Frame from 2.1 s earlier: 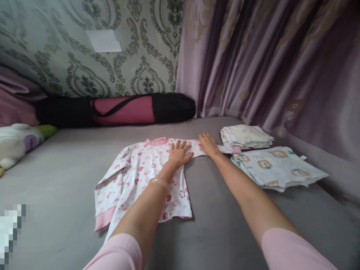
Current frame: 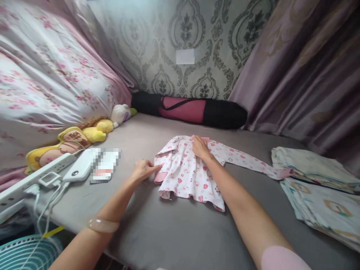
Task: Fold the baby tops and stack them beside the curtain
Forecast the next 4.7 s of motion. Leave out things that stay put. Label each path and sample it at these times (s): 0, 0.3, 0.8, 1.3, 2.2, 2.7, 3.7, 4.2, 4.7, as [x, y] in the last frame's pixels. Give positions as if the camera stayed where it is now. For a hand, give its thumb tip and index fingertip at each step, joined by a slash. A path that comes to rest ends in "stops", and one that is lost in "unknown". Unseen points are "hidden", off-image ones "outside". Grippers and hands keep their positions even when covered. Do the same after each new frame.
white baby top with pink hearts: [190, 167] [194, 166] [196, 165] [199, 165] [196, 166] [196, 167] [196, 168] [193, 169] [193, 171]
left hand: [161, 166]/[154, 173] [159, 165]/[158, 165] [138, 151]/[148, 145] unknown
right hand: [195, 143]/[192, 139] [182, 141]/[181, 139] [180, 142]/[183, 138] [180, 142]/[183, 138] [179, 142]/[182, 137] [178, 142]/[182, 137] [178, 143]/[182, 138] [179, 140]/[182, 137] [210, 148]/[214, 143]

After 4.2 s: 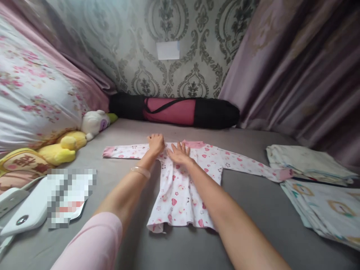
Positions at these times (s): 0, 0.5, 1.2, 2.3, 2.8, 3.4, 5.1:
white baby top with pink hearts: [188, 180] [189, 183] [191, 180] [193, 187] [194, 187] [196, 185] [192, 189]
left hand: [164, 142]/[164, 141] [175, 143]/[175, 144] [170, 158]/[169, 153] [134, 223]/[142, 210] [148, 222]/[158, 208] [228, 172]/[227, 170] [248, 246]/[246, 223]
right hand: [170, 149]/[173, 144] [205, 155]/[209, 147] [223, 166]/[219, 160] [249, 232]/[236, 219] [244, 237]/[237, 233] [239, 236]/[234, 239] [228, 190]/[220, 188]

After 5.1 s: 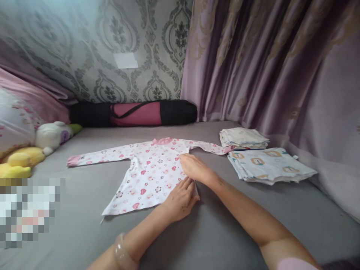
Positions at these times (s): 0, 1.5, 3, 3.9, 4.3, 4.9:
left hand: [198, 199]/[198, 185] [102, 220]/[103, 210] [127, 177]/[132, 175] [144, 184]/[145, 170] [144, 185]/[145, 171] [148, 187]/[151, 174]

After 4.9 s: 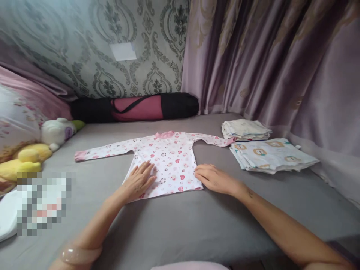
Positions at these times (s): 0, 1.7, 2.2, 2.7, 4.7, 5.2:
left hand: [154, 178]/[155, 167] [175, 152]/[174, 157] [186, 132]/[187, 132] [188, 133]/[187, 132] [191, 138]/[191, 135] [171, 135]/[171, 133]
right hand: [195, 176]/[193, 181] [230, 136]/[231, 139] unknown

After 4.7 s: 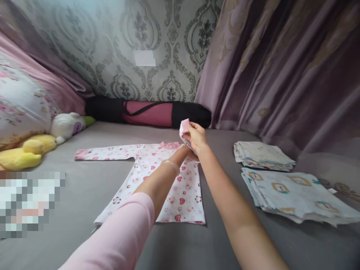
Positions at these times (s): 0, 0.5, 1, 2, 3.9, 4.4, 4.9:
white baby top with pink hearts: [163, 180] [163, 181] [163, 180] [162, 180] [170, 175] [169, 177] [166, 178]
left hand: [198, 154]/[198, 150] [177, 148]/[177, 145] unknown
right hand: [186, 122]/[188, 123] [186, 122]/[188, 123] [170, 143]/[167, 142] [176, 153]/[184, 147] [140, 151]/[146, 148] [139, 152]/[143, 145] [138, 153]/[144, 144]

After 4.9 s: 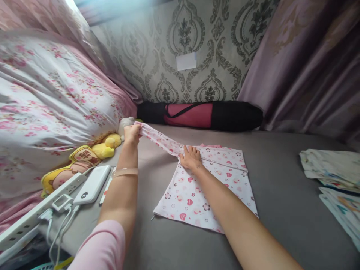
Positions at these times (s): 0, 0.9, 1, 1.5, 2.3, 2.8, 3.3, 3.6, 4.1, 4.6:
left hand: [143, 126]/[142, 124] [195, 127]/[193, 128] [197, 128]/[195, 128] [207, 141]/[207, 135] [184, 165]/[184, 156] [180, 163]/[180, 157] [185, 147]/[185, 149] [184, 146]/[184, 149] [182, 145]/[183, 144] [197, 149]/[196, 147]
right hand: [181, 154]/[185, 146] [197, 155]/[193, 155] [203, 158]/[197, 161] [238, 147]/[225, 149] [236, 155]/[240, 147] [230, 153]/[229, 151] [231, 152]/[231, 151] [234, 154]/[233, 152] [235, 156]/[231, 151] [196, 162]/[197, 149]

